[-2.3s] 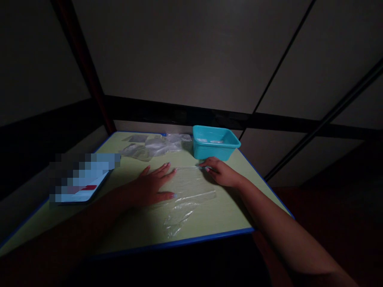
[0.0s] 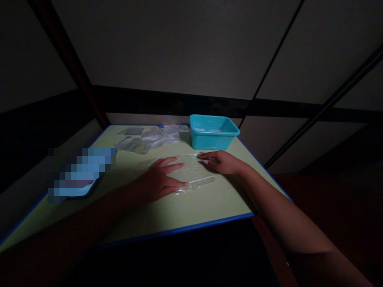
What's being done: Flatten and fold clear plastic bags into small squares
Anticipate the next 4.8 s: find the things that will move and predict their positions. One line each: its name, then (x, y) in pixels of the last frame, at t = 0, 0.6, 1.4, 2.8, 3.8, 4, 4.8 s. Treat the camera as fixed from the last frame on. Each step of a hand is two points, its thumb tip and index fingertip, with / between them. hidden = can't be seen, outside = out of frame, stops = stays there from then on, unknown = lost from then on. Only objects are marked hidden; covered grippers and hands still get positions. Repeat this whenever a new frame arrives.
left hand: (179, 191)/(186, 187) (173, 169)/(174, 173) (179, 182)/(181, 161) (171, 173)/(169, 154) (173, 186)/(176, 166) (174, 183)/(176, 164) (140, 131)/(155, 144)
right hand: (204, 162)/(196, 158) (204, 175)/(201, 169) (200, 168)/(195, 161) (197, 173)/(193, 152) (198, 167)/(193, 157) (199, 169)/(192, 156) (193, 204)/(175, 186)

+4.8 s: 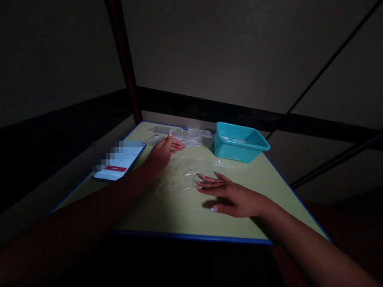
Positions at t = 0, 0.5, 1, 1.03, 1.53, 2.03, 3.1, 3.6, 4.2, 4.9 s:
clear plastic bag: (189, 175) (189, 175) (189, 175) (189, 175) (204, 176) (204, 176) (203, 171) (198, 169) (196, 170) (206, 171)
left hand: (173, 131)/(182, 145) (202, 189)/(204, 167) (193, 186)/(203, 176) (192, 185)/(203, 177) (195, 188)/(204, 185) (196, 188)/(208, 184) unknown
right hand: (213, 213)/(196, 190) (213, 211)/(196, 193) (216, 195)/(203, 187) (217, 192)/(204, 184) (225, 166)/(217, 161) (224, 166)/(218, 165) (225, 168)/(224, 173) (224, 167)/(225, 172) (223, 167)/(221, 165) (225, 167)/(220, 161)

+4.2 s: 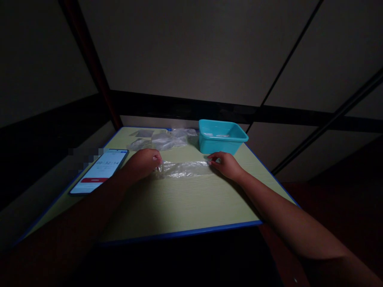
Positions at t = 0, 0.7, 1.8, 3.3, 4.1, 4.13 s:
clear plastic bag: (183, 169) (193, 169) (189, 170) (183, 171) (186, 169) (186, 169)
left hand: (161, 161)/(160, 166) (188, 180)/(193, 166) (192, 179)/(191, 164) (196, 192)/(192, 168) (188, 186)/(187, 166) (188, 185)/(188, 165)
right hand: (210, 162)/(207, 160) (211, 162)/(207, 157) (194, 181)/(192, 161) (194, 182)/(188, 165) unknown

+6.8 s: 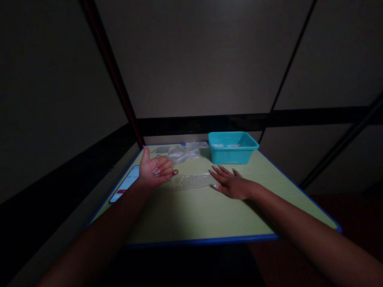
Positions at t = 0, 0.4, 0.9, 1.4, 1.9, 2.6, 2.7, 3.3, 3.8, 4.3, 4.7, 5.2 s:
left hand: (148, 148)/(152, 167) (153, 145)/(164, 162) (178, 176)/(183, 149) (174, 179)/(181, 146) (151, 147)/(182, 155) (173, 157)/(166, 175) (171, 156)/(166, 174) (175, 160)/(198, 176) (173, 160)/(196, 191) (156, 148)/(185, 151) (179, 168)/(186, 202) (157, 148)/(186, 154)

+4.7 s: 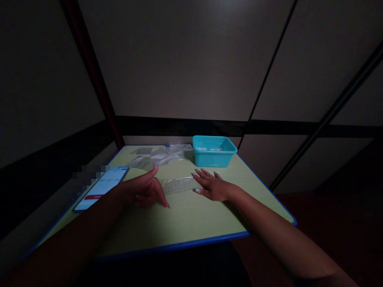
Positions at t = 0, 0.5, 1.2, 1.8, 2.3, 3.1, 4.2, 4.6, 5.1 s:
left hand: (160, 170)/(166, 205) (137, 148)/(168, 156) (138, 150)/(133, 168) (157, 167)/(143, 180) (160, 162)/(147, 174) (162, 178)/(155, 181) (162, 178)/(156, 180) (161, 176)/(155, 181) (165, 182)/(156, 183)

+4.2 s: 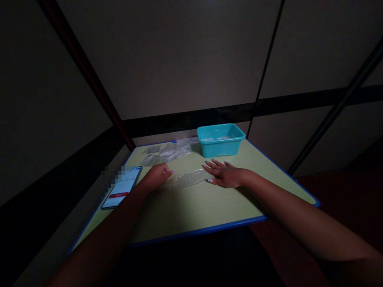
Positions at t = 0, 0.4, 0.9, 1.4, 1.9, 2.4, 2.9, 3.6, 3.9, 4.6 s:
left hand: (173, 172)/(168, 175) (171, 171)/(166, 176) (176, 176)/(168, 178) (176, 178)/(168, 179) (176, 173)/(170, 179) (178, 174)/(171, 181) (178, 173)/(173, 181) (177, 171)/(173, 178) (180, 173)/(173, 181) (174, 165)/(170, 172)

